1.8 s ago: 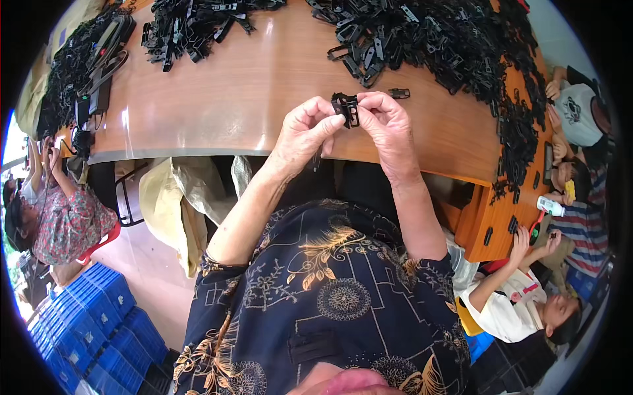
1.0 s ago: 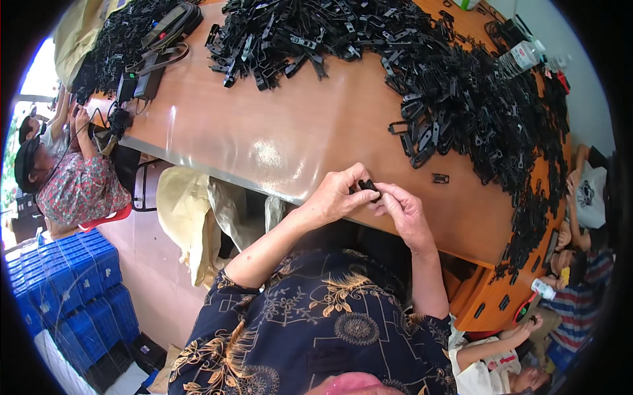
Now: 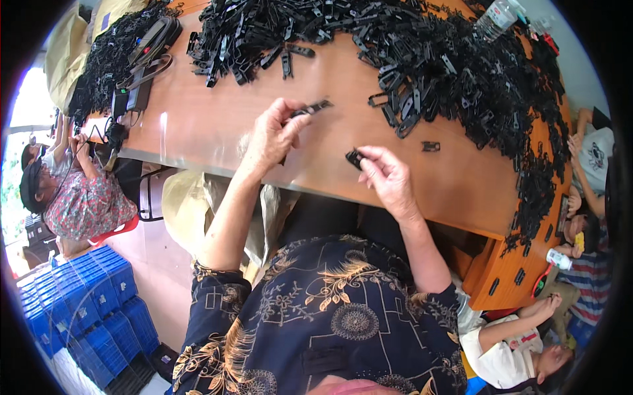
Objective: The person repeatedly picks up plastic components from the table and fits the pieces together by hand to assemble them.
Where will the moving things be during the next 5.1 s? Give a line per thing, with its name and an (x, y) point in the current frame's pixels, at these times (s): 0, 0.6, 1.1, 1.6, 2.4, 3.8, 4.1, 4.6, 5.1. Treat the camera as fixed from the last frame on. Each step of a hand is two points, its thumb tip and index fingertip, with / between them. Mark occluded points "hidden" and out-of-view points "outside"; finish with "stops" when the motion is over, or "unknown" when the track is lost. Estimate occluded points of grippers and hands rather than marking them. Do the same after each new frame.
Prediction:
black plastic buckle frame: (354, 158) (371, 186) (380, 201) (371, 212) (362, 226) hidden hidden hidden hidden
black plastic lever: (313, 109) (361, 184) (376, 200) (366, 211) hidden hidden hidden hidden hidden
small black plastic insert: (430, 146) (430, 146) (430, 146) (430, 146) (430, 146) (421, 163) (422, 163) (416, 160) (373, 186)
black plastic buckle frame: (379, 100) (379, 100) (379, 100) (379, 100) (379, 100) (379, 100) (379, 100) (348, 118) (368, 180)
left hand: (305, 117)/(303, 111) (359, 194)/(362, 175) (383, 205)/(382, 196) (381, 222)/(381, 212) (363, 218)/(363, 227) (252, 199)/(250, 194) (360, 121)/(362, 105) (341, 128)/(341, 113) (361, 192)/(365, 174)
right hand: (363, 163)/(357, 155) (379, 190)/(376, 182) (395, 209)/(394, 203) (385, 222)/(386, 214) (371, 225)/(370, 223) (422, 169)/(423, 163) (421, 171)/(423, 166) (416, 170)/(417, 165) (380, 181)/(380, 178)

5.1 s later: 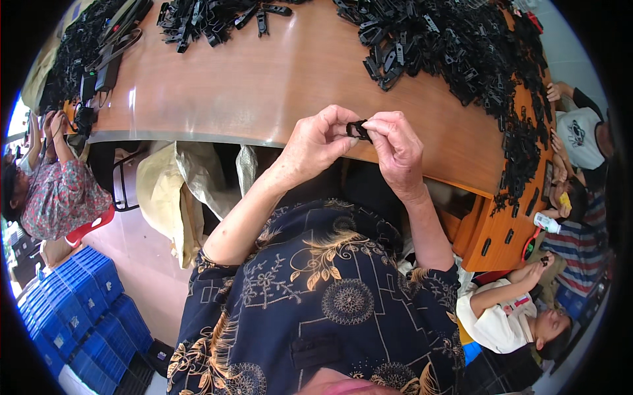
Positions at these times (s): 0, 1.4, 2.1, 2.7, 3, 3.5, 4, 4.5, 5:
small black plastic insert: (363, 130) (357, 101) (357, 124) hidden hidden hidden hidden hidden hidden
black plastic buckle frame: (355, 129) (340, 110) (346, 116) (343, 127) (333, 130) (326, 116) (332, 128) (337, 139) (342, 150)
black plastic lever: hidden (259, 24) (325, 103) (334, 120) (328, 129) (320, 117) hidden hidden hidden
black plastic buckle frame: hidden hidden (373, 68) (373, 68) (373, 68) (373, 68) (373, 68) (351, 80) (355, 107)
small black plastic insert: hidden hidden hidden hidden hidden hidden (472, 109) (449, 104) (396, 113)
left hand: (347, 144)/(351, 124) (256, 32)/(250, 17) (315, 96)/(329, 93) (323, 115)/(335, 104) (336, 132)/(340, 115) (339, 118)/(329, 89) (353, 69)/(359, 59) (335, 81)/(331, 78) (359, 114)/(355, 107)
right hand: (369, 129)/(369, 125) (346, 124)/(347, 112) (356, 119)/(353, 112) (354, 129)/(351, 123) (349, 134)/(346, 129) (343, 122)/(348, 113) (466, 107)/(473, 108) (457, 111)/(458, 112) (400, 116)/(400, 116)

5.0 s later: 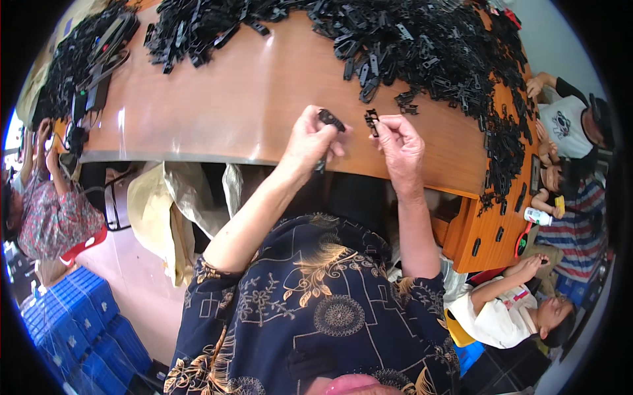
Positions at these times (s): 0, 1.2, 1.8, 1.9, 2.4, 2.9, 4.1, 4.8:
black plastic buckle frame: (331, 120) (322, 123) (323, 113) (324, 117) (317, 113) (310, 130) (248, 189) hidden
small black plastic insert: (372, 122) (330, 128) (329, 119) (329, 123) (322, 119) hidden hidden hidden
black plastic lever: hidden hidden (262, 31) (265, 33) (295, 103) (304, 121) (243, 190) hidden
left hand: (336, 127)/(332, 120) (330, 136)/(324, 119) (260, 46)/(266, 30) (250, 38)/(260, 28) (298, 98)/(299, 89) (294, 111)/(301, 109) (258, 192)/(261, 189) (195, 174)/(190, 166)
right hand: (376, 125)/(376, 125) (343, 131)/(337, 122) (332, 127)/(329, 111) (331, 129)/(328, 113) (326, 119)/(323, 108) (320, 136)/(318, 126) (264, 185)/(266, 179) (404, 113)/(410, 104)

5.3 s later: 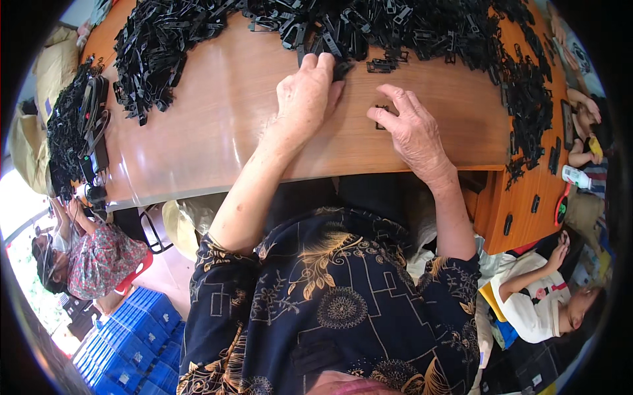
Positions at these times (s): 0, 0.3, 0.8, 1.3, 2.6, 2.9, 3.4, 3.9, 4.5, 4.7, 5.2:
small black plastic insert: (382, 117) (385, 116) (306, 146) (278, 140) (272, 153) hidden hidden hidden hidden hidden hidden
black plastic buckle frame: (304, 84) (283, 92) (306, 137) (281, 134) (274, 148) (287, 146) (292, 149) (328, 116) (280, 140) (267, 145) (246, 169)
black plastic lever: hidden hidden hidden hidden (256, 146) (277, 149) (283, 150) hidden hidden hidden hidden
black plastic buckle frame: hidden (338, 73) (338, 73) (338, 73) (338, 73) (338, 73) (338, 73) (339, 71) (281, 98) (258, 106) (244, 141)
small black plastic insert: hidden hidden hidden hidden hidden hidden hidden (379, 68) (374, 78) (360, 71) (289, 97)
left hand: (341, 84)/(328, 65) (294, 101)/(280, 89) (302, 151)/(300, 131) (277, 143)/(274, 134) (239, 144)/(256, 138) (271, 147)/(283, 141) (300, 147)/(284, 114) (335, 78)/(322, 88) (285, 108)/(276, 107) (264, 111)/(260, 120) (237, 129)/(233, 125)
right hand: (388, 121)/(377, 110) (379, 121)/(385, 106) (313, 146)/(306, 141) (288, 149)/(274, 138) (280, 152)/(277, 144) (294, 151)/(292, 144) (309, 144)/(308, 136) (382, 77)/(382, 66) (388, 74)/(379, 66) (368, 71)/(358, 57) (324, 80)/(319, 73)

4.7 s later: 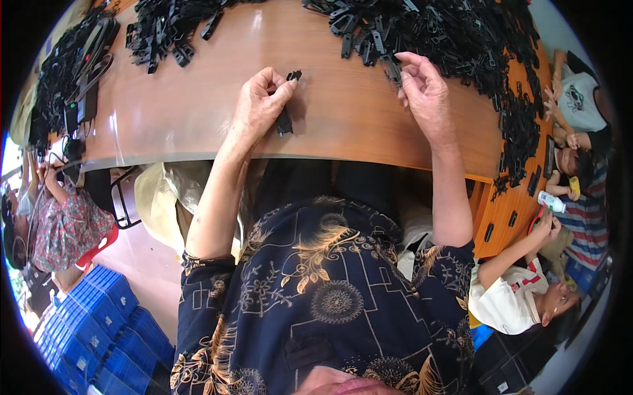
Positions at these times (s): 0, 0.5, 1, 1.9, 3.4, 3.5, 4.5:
black plastic buckle frame: (284, 120) (254, 142) (235, 151) hidden hidden hidden hidden
black plastic buckle frame: (292, 78) (269, 109) (272, 113) (272, 113) (277, 86) (274, 84) (261, 75)
small black plastic insert: (395, 72) (324, 77) (319, 87) (311, 105) (290, 89) (287, 88) (269, 77)
left hand: (294, 85)/(285, 93) (262, 95)/(256, 91) (234, 98)/(228, 95) (223, 156)/(214, 149) (279, 93)/(271, 83) (278, 92)/(269, 82) (247, 78)/(235, 77)
right hand: (402, 74)/(396, 60) (363, 71)/(361, 63) (324, 72)/(306, 63) (322, 112)/(323, 110) (294, 94)/(291, 88) (292, 93)/(290, 87) (275, 84)/(267, 72)

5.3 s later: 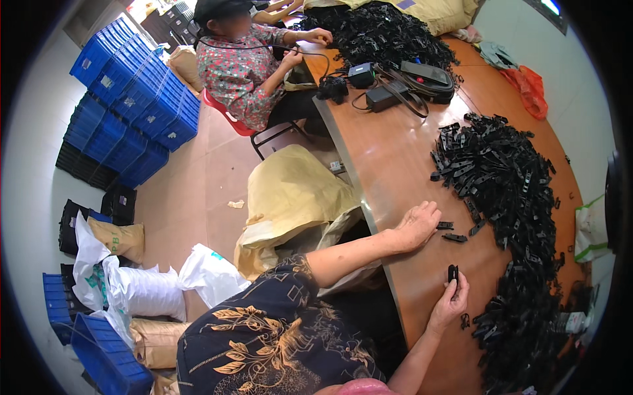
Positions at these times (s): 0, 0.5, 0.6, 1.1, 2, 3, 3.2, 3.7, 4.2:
black plastic buckle frame: (453, 275) (437, 295) (435, 304) (424, 311) (416, 316) hidden hidden hidden hidden
small black plastic insert: (454, 278) (438, 299) (436, 308) hidden hidden hidden hidden hidden hidden
small black plastic insert: (465, 321) (465, 321) (465, 321) (465, 321) (465, 321) (459, 327) (459, 331) (461, 308) (458, 297)
black plastic lever: (443, 226) (429, 285) (426, 295) (422, 301) (413, 311) hidden hidden hidden hidden
black plastic buckle frame: hidden hidden hidden hidden hidden (479, 308) (454, 299) (454, 298) hidden
left hand: (433, 229)/(434, 220) (427, 291)/(429, 278) (424, 304)/(428, 292) (417, 307)/(426, 296) (420, 322)/(434, 298) (475, 314)/(473, 304) (450, 308)/(449, 297) (444, 302)/(453, 288) (445, 242)/(453, 230)
right hand: (454, 280)/(457, 271) (443, 302)/(445, 293) (438, 310)/(440, 302) (429, 317)/(430, 311) (422, 323)/(428, 318) (438, 339)/(442, 336) (442, 333)/(457, 332) (455, 314)/(458, 313) (451, 303)/(456, 301)

